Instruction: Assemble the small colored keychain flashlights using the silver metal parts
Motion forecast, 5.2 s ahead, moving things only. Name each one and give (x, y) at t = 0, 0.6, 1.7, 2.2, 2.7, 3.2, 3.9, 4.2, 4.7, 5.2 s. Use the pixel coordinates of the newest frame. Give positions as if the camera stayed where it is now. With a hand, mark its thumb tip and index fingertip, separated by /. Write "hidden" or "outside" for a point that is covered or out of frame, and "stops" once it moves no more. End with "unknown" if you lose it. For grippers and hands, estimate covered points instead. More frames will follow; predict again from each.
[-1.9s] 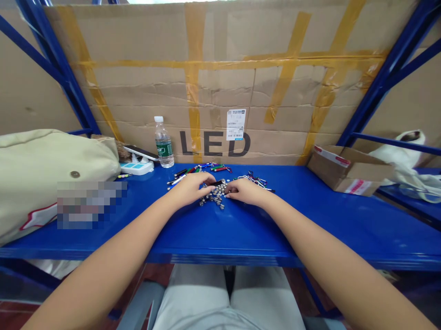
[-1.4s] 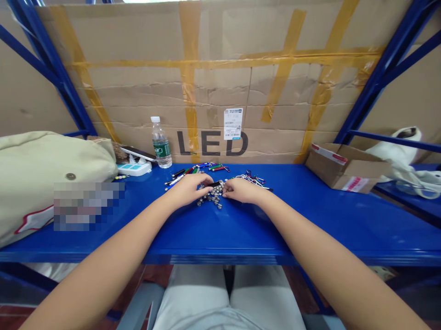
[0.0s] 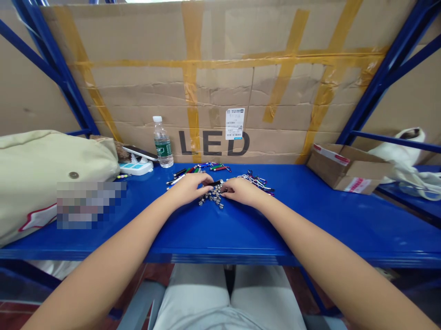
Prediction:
right hand: (223, 194)/(221, 196) (224, 196)/(223, 196) (229, 200)/(227, 201) (226, 184)/(224, 183) (221, 207)/(224, 206) (227, 179)/(228, 181) (227, 184)/(228, 189) (228, 186)/(230, 191) (227, 174)/(231, 185) (226, 174)/(233, 192)

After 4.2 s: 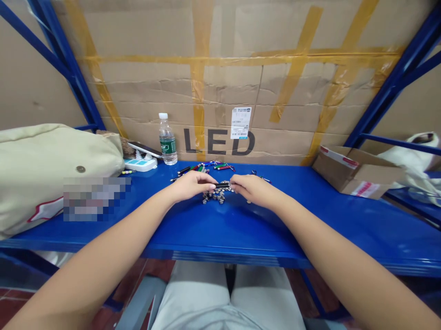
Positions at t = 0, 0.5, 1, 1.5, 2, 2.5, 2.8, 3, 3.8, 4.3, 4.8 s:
black keychain flashlight body: (220, 185) (224, 177) (225, 179) (222, 179) (223, 180) (219, 173) (221, 174) (220, 174) (234, 238) (226, 178) (220, 171)
silver metal end cap: (231, 186) (233, 177) (232, 180) hidden hidden hidden hidden hidden hidden hidden hidden
small carabiner keychain clip: hidden hidden hidden hidden hidden hidden hidden (272, 173) (242, 177) (238, 179) (233, 173)
left hand: (215, 187)/(218, 185) (218, 180)/(221, 178) (218, 181)/(221, 180) (217, 182)/(218, 178) (221, 184)/(219, 182) (217, 177)/(215, 176) (217, 179)/(216, 177) (216, 180)/(218, 172) (240, 246)/(235, 238) (237, 174)/(230, 183) (230, 169)/(226, 179)
right hand: (232, 185)/(234, 191) (232, 173)/(236, 184) (231, 173)/(238, 191) (232, 176)/(235, 181) (231, 176)/(234, 187) (271, 190)/(274, 191) (279, 189)/(273, 183) (273, 181)/(269, 173) (243, 173)/(243, 169) (237, 177)/(238, 174) (231, 179)/(228, 174)

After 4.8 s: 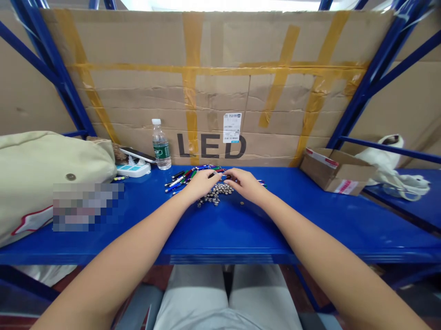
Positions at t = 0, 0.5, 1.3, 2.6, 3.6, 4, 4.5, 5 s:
left hand: (223, 173)/(220, 182) (224, 177)/(223, 183) (218, 169)/(217, 167) (217, 169)/(214, 170) (208, 174)/(203, 174) (216, 190)/(214, 190) (218, 192)/(217, 190) (218, 194)/(218, 192)
right hand: (225, 182)/(222, 177) (224, 184)/(227, 183) (232, 172)/(234, 180) (229, 175)/(230, 183) (242, 189)/(240, 190) (243, 193)/(240, 193) (238, 189)/(239, 192) (239, 191)/(238, 194)

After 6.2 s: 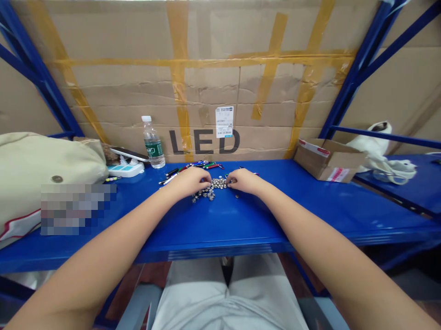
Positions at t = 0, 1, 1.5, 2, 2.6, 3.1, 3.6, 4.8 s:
left hand: (208, 183)/(210, 185) (211, 186)/(215, 185) (214, 187)/(216, 186) (210, 188)/(213, 186) (210, 189)/(212, 189) (208, 186)/(216, 186) (216, 182)/(220, 183) (214, 186)/(217, 186)

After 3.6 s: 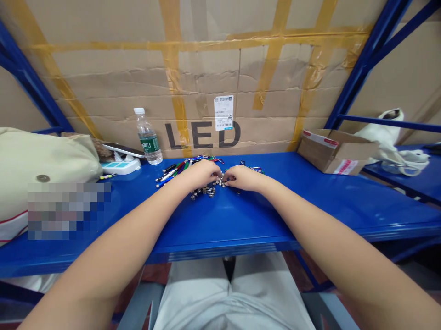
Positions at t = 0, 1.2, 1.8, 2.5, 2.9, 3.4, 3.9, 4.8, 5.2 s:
left hand: (216, 178)/(221, 179) (214, 182)/(217, 182) (220, 188)/(219, 187) (212, 175)/(211, 176) (213, 181)/(212, 180) (215, 186)/(214, 185) (210, 180)/(216, 182) (217, 190)/(216, 189) (216, 191)/(215, 191)
right hand: (229, 183)/(223, 184) (226, 182)/(225, 186) (228, 186)/(228, 187) (228, 187)/(227, 187) (232, 186)/(228, 186) (238, 183)/(238, 185) (233, 187)/(231, 188) (234, 189)/(231, 190) (227, 177)/(222, 179)

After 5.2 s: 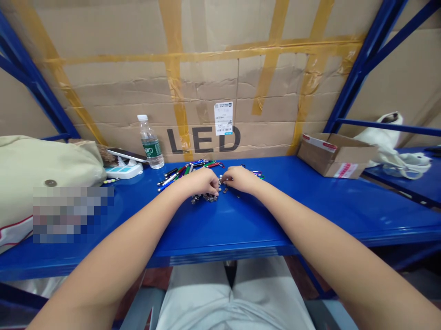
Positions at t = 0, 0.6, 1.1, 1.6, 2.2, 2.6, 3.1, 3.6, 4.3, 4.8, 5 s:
left hand: (217, 194)/(216, 195) (220, 180)/(215, 181) (214, 184)/(214, 183) (213, 190)/(213, 191) (216, 178)/(216, 178) (219, 182)/(219, 182) (217, 185)/(217, 184) (219, 179)/(218, 180) (217, 182)/(220, 182) unknown

